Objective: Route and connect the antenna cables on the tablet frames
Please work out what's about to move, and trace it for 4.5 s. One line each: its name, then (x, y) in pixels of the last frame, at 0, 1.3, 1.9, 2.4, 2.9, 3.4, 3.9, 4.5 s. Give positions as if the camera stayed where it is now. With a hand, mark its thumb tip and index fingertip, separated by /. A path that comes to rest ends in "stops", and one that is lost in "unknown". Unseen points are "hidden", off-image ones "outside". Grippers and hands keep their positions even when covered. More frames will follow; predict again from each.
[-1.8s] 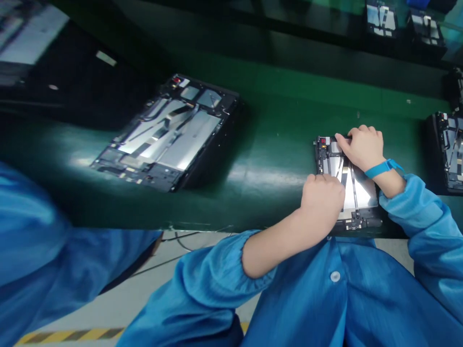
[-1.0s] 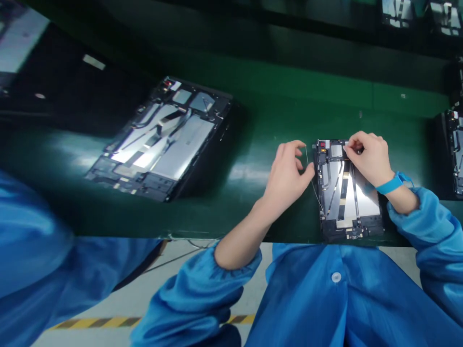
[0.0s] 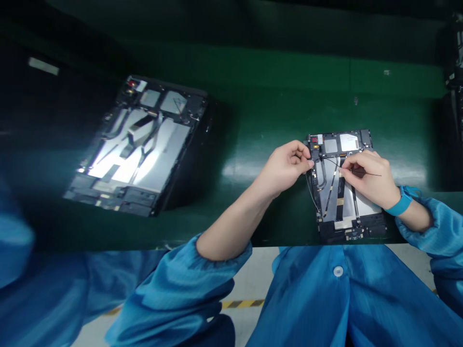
left hand: (314, 165)/(307, 160) (333, 168)/(329, 164) (344, 157)/(345, 157) (353, 152)/(353, 156) (365, 149)/(363, 156) (356, 145)/(355, 150) (346, 140)/(350, 135) (308, 201)/(319, 201)
right hand: (345, 168)/(343, 174) (361, 155)/(360, 159) (365, 154)/(375, 151) (366, 153)/(376, 151) (365, 147)/(382, 144) (362, 153)/(371, 144) (363, 154)/(370, 143) (319, 204)/(317, 204)

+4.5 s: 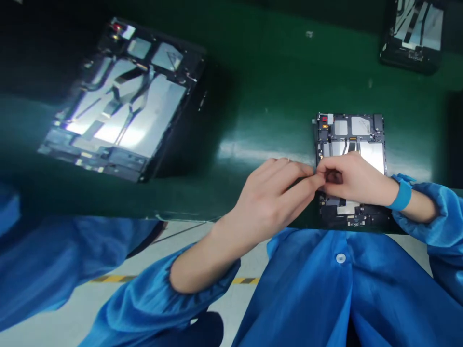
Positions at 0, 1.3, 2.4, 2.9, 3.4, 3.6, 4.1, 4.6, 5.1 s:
open tablet frame with silver plate: (352, 171) (349, 172) (347, 176) (348, 176) (348, 177) (350, 175) (351, 171) (337, 159) (113, 95)
open tablet frame with silver plate: (416, 27) (416, 27) (416, 27) (416, 27) (416, 27) (416, 27) (416, 27) (416, 27) outside
left hand: (313, 183)/(323, 185) (322, 175)/(315, 158) (318, 147)/(306, 130) (319, 157)/(309, 140) (318, 151)/(307, 133) (322, 147)/(307, 134) (324, 139)/(311, 135) (309, 160)/(297, 128) (5, 67)/outside
right hand: (322, 188)/(320, 188) (324, 154)/(321, 161) (330, 136)/(322, 131) (324, 133)/(322, 131) (329, 136)/(322, 130) (330, 136)/(323, 134) (365, 133)/(366, 118) (360, 155)/(368, 135) (310, 34)/(325, 35)

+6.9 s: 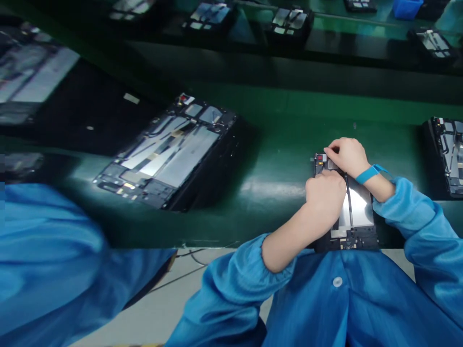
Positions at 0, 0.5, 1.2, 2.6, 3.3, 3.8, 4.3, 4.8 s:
open tablet frame with silver plate: (345, 202) (343, 197) (342, 195) (339, 186) (341, 187) (338, 188) (339, 192) (344, 187)
left hand: (330, 181)/(330, 182) (301, 195)/(302, 197) (322, 179)/(325, 174) (314, 179)/(310, 172) (314, 168)/(311, 177) (313, 168)/(314, 179) (347, 187)/(336, 185) (329, 203)/(338, 200)
right hand: (326, 149)/(329, 154) (339, 166)/(337, 168) (337, 166)/(335, 169) (345, 183)/(339, 188) (346, 184)/(342, 186) (347, 185)/(343, 188) (356, 167)/(354, 165) (353, 177)/(351, 178)

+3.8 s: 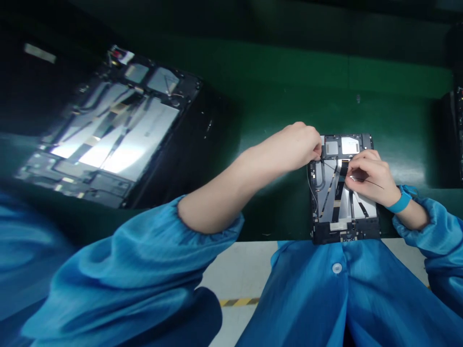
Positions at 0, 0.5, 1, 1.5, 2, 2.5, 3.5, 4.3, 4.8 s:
left hand: (309, 154)/(310, 166) (349, 176)/(335, 173) (329, 197)/(339, 193) (330, 167)/(330, 168) (345, 162)/(346, 161) (354, 156)/(353, 162) (358, 156)/(357, 161) (352, 153)/(353, 159) (351, 153)/(353, 159)
right hand: (349, 174)/(345, 178) (360, 154)/(357, 151) (356, 165)/(354, 166) (360, 159)/(359, 160) (366, 159)/(368, 155) (365, 159)/(371, 155) (365, 155)/(374, 150) (358, 159)/(365, 152) (356, 159)/(366, 152)

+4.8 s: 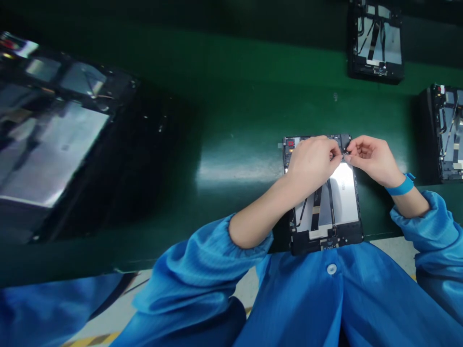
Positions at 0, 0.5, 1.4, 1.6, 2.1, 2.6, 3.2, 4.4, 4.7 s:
left hand: (334, 155)/(337, 161) (333, 154)/(336, 160) (331, 154)/(334, 160) (330, 153)/(333, 160) (329, 153)/(333, 160) (273, 141)/(275, 143) (278, 200)/(278, 198) (287, 200)/(276, 194) (288, 201)/(275, 197)
right hand: (338, 161)/(349, 153) (339, 161)/(348, 153) (337, 161)/(348, 152) (337, 160)/(347, 151) (336, 160)/(348, 151) (342, 156)/(346, 150) (288, 208)/(287, 213) (285, 185)/(279, 193) (286, 177)/(281, 186)

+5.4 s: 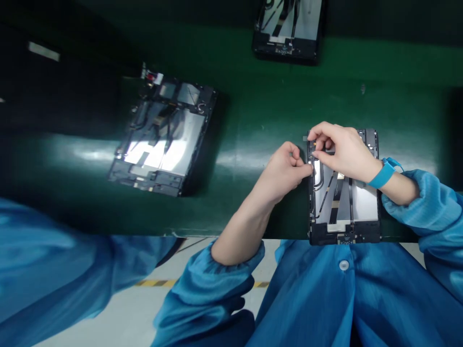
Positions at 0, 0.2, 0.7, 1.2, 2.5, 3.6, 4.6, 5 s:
open tablet frame with silver plate: (344, 186) (344, 186) (344, 187) (332, 185) (144, 135) (159, 134) stops
open tablet frame with silver plate: (290, 19) (290, 19) (290, 19) (290, 19) hidden (349, 186) stops
left hand: (312, 171)/(297, 156) (311, 166)/(296, 150) (321, 154)/(303, 149) (311, 180)/(308, 152) (210, 163)/(184, 130) (320, 145)/(314, 147) (318, 160)/(317, 156) (320, 165)/(312, 157)
right hand: (320, 152)/(307, 145) (323, 152)/(310, 144) (331, 144)/(318, 138) (355, 181)/(369, 143) unknown

